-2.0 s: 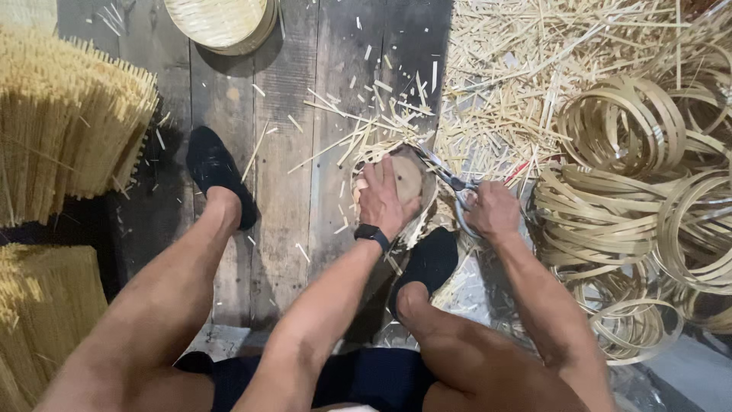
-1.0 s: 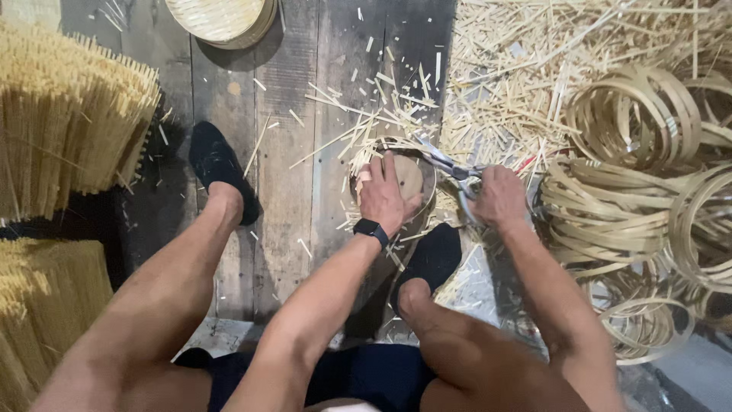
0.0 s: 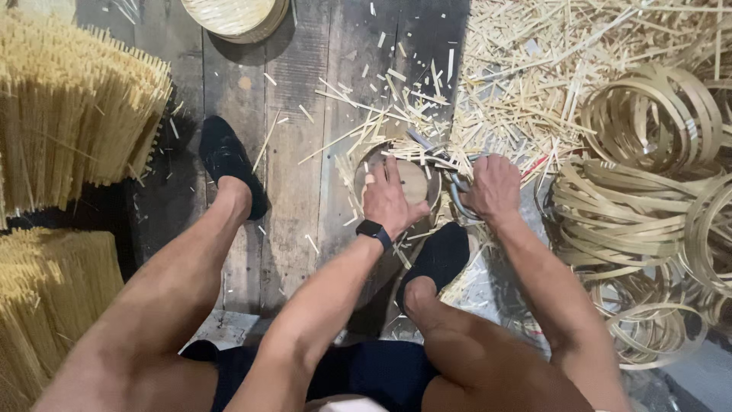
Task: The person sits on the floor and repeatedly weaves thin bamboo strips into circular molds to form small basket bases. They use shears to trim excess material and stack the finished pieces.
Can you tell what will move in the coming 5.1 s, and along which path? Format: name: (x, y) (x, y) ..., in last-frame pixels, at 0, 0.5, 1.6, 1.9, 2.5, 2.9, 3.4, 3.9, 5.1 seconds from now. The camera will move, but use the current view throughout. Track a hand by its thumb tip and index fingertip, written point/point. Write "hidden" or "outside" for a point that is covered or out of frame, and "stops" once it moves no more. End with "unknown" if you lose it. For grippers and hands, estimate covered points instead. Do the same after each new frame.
large metal shears: (451, 171) (467, 201) (470, 201) (448, 174) (453, 169) (450, 170) (452, 169) (450, 166) (504, 149)
round wooden mold with knob: (398, 182) (394, 178) (387, 174) (393, 178) (387, 179) (384, 179) (383, 179) (384, 180) (383, 186)
round woven bamboo tray: (398, 183) (394, 179) (387, 175) (393, 180) (387, 180) (384, 180) (383, 180) (384, 182) (383, 187)
left hand: (425, 208)/(388, 155) (409, 210)/(393, 150) (417, 192)/(379, 146) (421, 201)/(391, 151) (404, 210)/(393, 153) (401, 212)/(387, 152) (392, 213)/(397, 157) (402, 207)/(386, 150) (392, 154)/(386, 140)
right hand: (455, 185)/(483, 175) (461, 210)/(465, 219) (464, 214)/(485, 205) (455, 190)/(475, 178) (454, 189)/(481, 168) (466, 184)/(476, 175) (462, 183)/(475, 171) (451, 183)/(472, 170) (482, 192)/(501, 177)

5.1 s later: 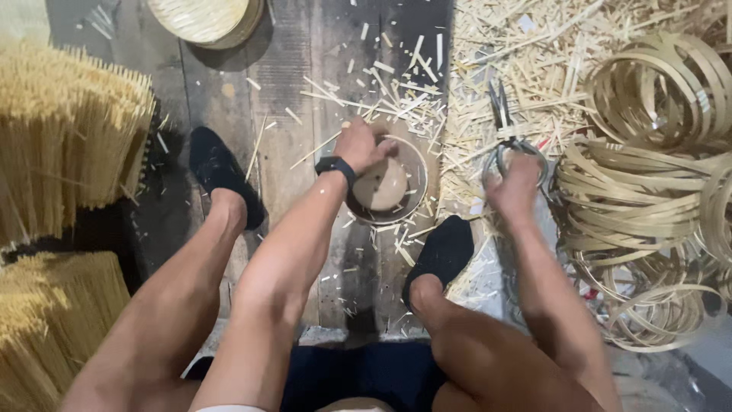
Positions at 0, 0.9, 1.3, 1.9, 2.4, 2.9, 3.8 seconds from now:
round wooden mold with knob: (384, 181) (400, 187) (407, 194) (422, 162) (390, 163) (391, 166) (402, 181)
round woven bamboo tray: (384, 182) (399, 185) (406, 175) (421, 139) (391, 161) (392, 159) (415, 146)
left hand: (391, 148)/(385, 133) (365, 175)/(363, 172) (400, 183)/(402, 156) (379, 165)/(382, 140) (376, 190)/(377, 196) (369, 185)/(362, 171) (402, 153)/(404, 144)
right hand: (488, 181)/(508, 164) (436, 187)/(442, 181) (419, 190)/(424, 147) (469, 148)/(474, 125) (415, 195)/(414, 205) (427, 179)/(443, 172) (419, 174)/(449, 156)

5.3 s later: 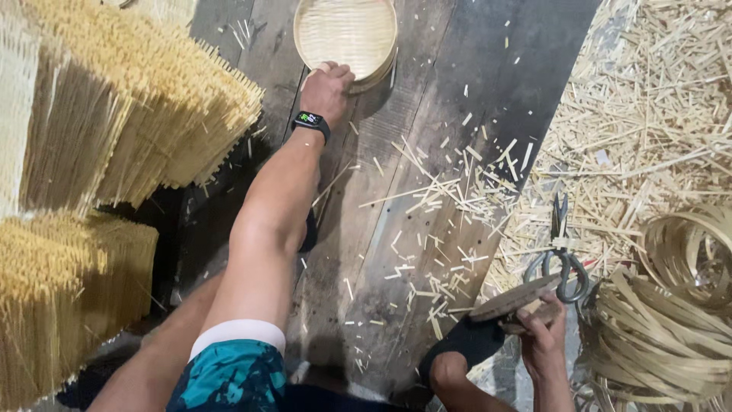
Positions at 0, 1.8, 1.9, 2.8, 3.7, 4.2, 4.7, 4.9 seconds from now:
round wooden mold with knob: (517, 301) (436, 301) (436, 301) hidden hidden hidden hidden hidden
round woven bamboo tray: (345, 34) (362, 60) stops
square woven bamboo mat: hidden (350, 157) (428, 246) (471, 256) (486, 281) stops
thin bamboo ring: hidden hidden hidden hidden hidden outside outside (527, 406)
left hand: (343, 87)/(351, 80) (250, 202)/(249, 153) (369, 252)/(392, 236) (411, 230)/(406, 220) (565, 356)/(593, 346) outside (494, 325)/(517, 378) (459, 258)/(479, 268)
right hand: (525, 316)/(542, 295) (516, 270)/(511, 263) (522, 265)/(511, 259) (517, 265)/(531, 255) outside outside (508, 406)/outside outside

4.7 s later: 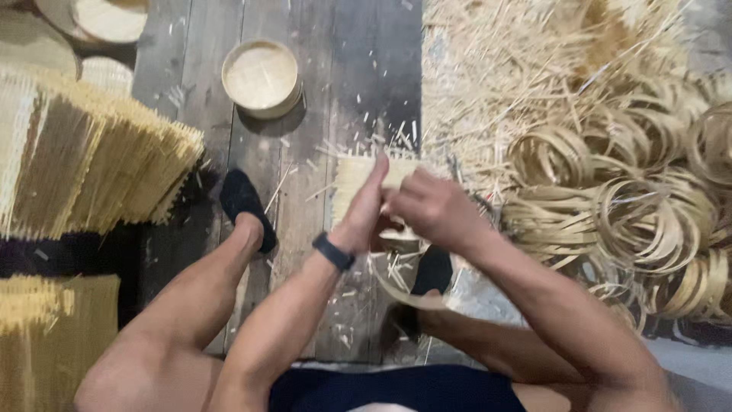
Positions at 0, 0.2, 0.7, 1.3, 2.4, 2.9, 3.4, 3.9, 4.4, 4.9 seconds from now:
thin bamboo ring: (421, 252) (401, 189) (392, 170) (385, 189) (385, 194) (384, 203) stops
left hand: (373, 162)/(403, 202) (347, 149)/(367, 166) (332, 148)/(360, 159) (334, 154)/(340, 170) (344, 175)/(344, 178) (349, 197)/(345, 194) (347, 198)/(343, 193) (345, 202)/(341, 199) (367, 176)/(366, 170) (376, 168)/(372, 167)
right hand: (394, 198)/(399, 199) (420, 190)/(420, 185) (395, 228)/(403, 223) (428, 171)/(422, 157) (424, 191)/(426, 189) (419, 204)/(423, 201) (417, 203)/(421, 200) (417, 206)/(421, 204) (362, 242)/(369, 199) (362, 229)/(361, 204)

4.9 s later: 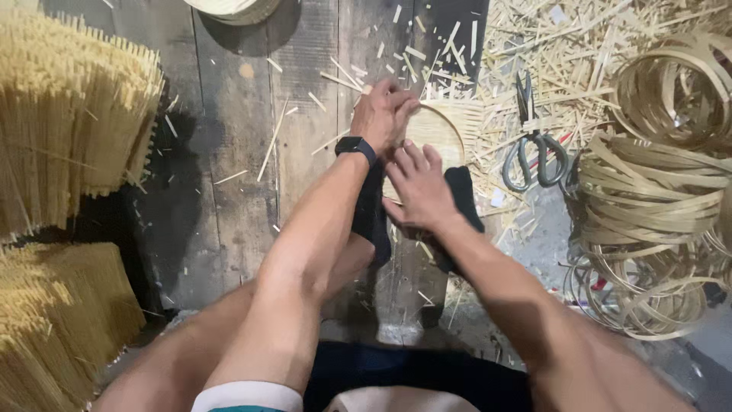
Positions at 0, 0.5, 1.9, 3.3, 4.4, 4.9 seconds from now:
large metal shears: (531, 132) (531, 132) (531, 132) (531, 132) (494, 180) (485, 161)
thin bamboo ring: (420, 152) (412, 161) (405, 157) (419, 161) (431, 160) (431, 164)
left hand: (416, 102)/(411, 97) (412, 109)/(403, 109) (366, 136)/(366, 140) (330, 159)/(333, 151) (449, 189)/(430, 129) (442, 197)/(442, 136)
right hand: (391, 195)/(391, 160) (428, 111)/(423, 115) (378, 109)/(401, 114) (398, 184)/(402, 142) (489, 198)/(511, 188) (492, 182)/(517, 172)

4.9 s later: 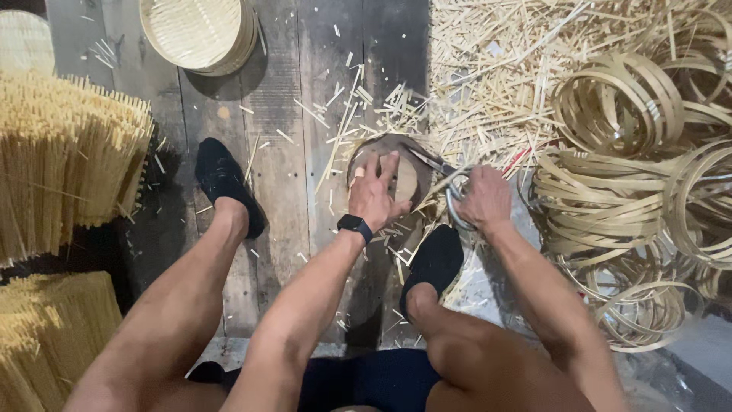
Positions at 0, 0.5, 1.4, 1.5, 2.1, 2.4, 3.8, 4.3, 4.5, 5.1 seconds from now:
large metal shears: (448, 173) (454, 171) (442, 168) (446, 169) (432, 163) (438, 166) (436, 169) (427, 162) (441, 169) (493, 143)
round wooden mold with knob: (390, 176) (389, 181) (382, 185) (379, 186) (381, 182) (378, 187) (378, 184) (380, 188) (379, 190) (384, 204)
thin bamboo ring: (390, 179) (389, 182) (382, 186) (379, 187) (381, 183) (378, 189) (378, 185) (380, 189) (379, 191) (384, 201)
left hand: (405, 208)/(396, 153) (396, 216)/(402, 159) (393, 215)/(381, 161) (385, 217)/(383, 162) (396, 207)/(367, 157) (384, 214)/(379, 158) (395, 212)/(379, 160) (392, 218)/(402, 171) (383, 215)/(402, 177) (397, 162)/(392, 153)
right hand: (454, 191)/(477, 181) (470, 181)/(481, 175) (459, 180)/(471, 165) (459, 181)/(475, 168) (441, 179)/(464, 161) (449, 182)/(469, 165) (451, 182)/(466, 167) (439, 179)/(463, 162) (462, 178)/(475, 169) (433, 192)/(438, 190)

